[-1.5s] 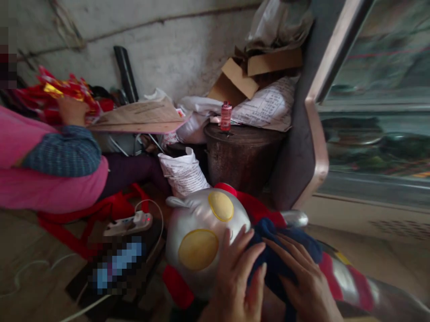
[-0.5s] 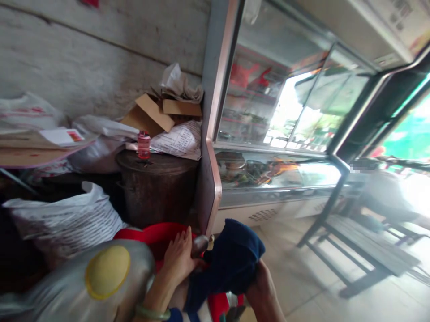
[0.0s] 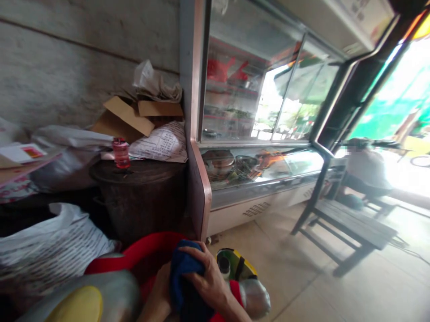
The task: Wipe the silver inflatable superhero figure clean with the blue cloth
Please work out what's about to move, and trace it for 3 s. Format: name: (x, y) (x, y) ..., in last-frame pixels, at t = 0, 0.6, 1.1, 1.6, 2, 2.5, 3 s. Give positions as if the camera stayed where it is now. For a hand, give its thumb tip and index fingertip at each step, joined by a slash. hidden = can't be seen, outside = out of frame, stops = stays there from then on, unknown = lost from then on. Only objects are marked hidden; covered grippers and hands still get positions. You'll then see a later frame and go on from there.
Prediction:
silver and red inflatable superhero figure: (128, 302) (129, 306) (131, 305) (132, 301) (131, 321) outside outside
blue cloth: (187, 273) (206, 265) (197, 293) (248, 294) (266, 298) (232, 315) outside
right hand: (184, 275)/(180, 252) (217, 237)/(207, 239) outside/(182, 295) (259, 293)/(249, 279) (282, 303)/(270, 279) unknown

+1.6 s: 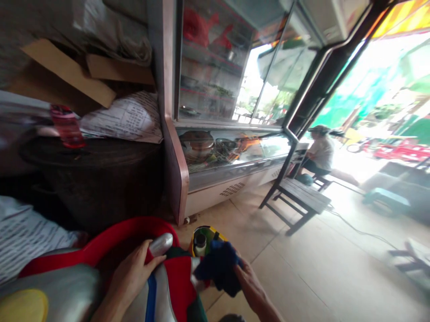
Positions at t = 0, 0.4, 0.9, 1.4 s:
silver and red inflatable superhero figure: (94, 295) (91, 317) outside outside
blue cloth: (220, 266) (237, 268) (205, 288) (167, 312)
left hand: (159, 254)/(152, 243) (161, 253)/(155, 244) (163, 252)/(153, 235) (82, 312)/(84, 271)
right hand: (231, 264)/(223, 253) (249, 270)/(241, 251) unknown

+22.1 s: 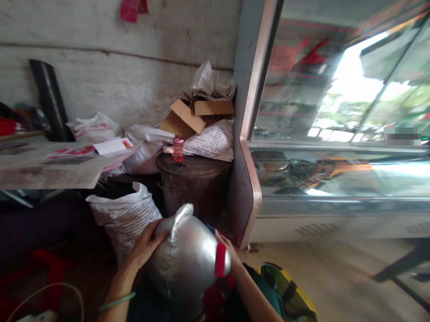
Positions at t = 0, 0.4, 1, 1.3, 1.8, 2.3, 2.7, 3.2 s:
silver and red inflatable superhero figure: (187, 264) (183, 260) (183, 247) (181, 252) (177, 259) (174, 261) (175, 265) (170, 268)
blue cloth: hidden (229, 251) (227, 225) (222, 221) (215, 222) (213, 223) (191, 209) (189, 226)
left hand: (166, 229)/(163, 220) (146, 228)/(153, 229) (140, 231)/(135, 220) (150, 259)/(138, 247) (152, 276)/(135, 256) (150, 277)/(138, 266) (149, 280)/(137, 269) (147, 279)/(137, 270)

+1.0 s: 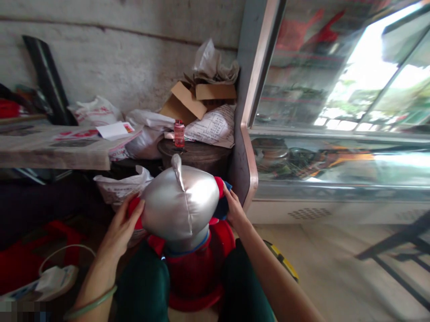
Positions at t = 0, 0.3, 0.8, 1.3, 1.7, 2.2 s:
silver and red inflatable superhero figure: (183, 217) (181, 223) (178, 229) (175, 230) (175, 232) (171, 235)
blue cloth: (223, 202) (219, 199) (213, 201) (210, 201) (190, 187) (188, 202)
left hand: (144, 200)/(140, 194) (154, 225)/(143, 218) (156, 239)/(141, 225) (154, 240)/(144, 234) (154, 243)/(143, 236) (152, 242)/(143, 237)
right hand: (223, 187)/(219, 185) (217, 188)/(214, 187) (210, 190)/(207, 190) (208, 188)/(207, 189) (182, 200)/(185, 190) (180, 214)/(180, 200)

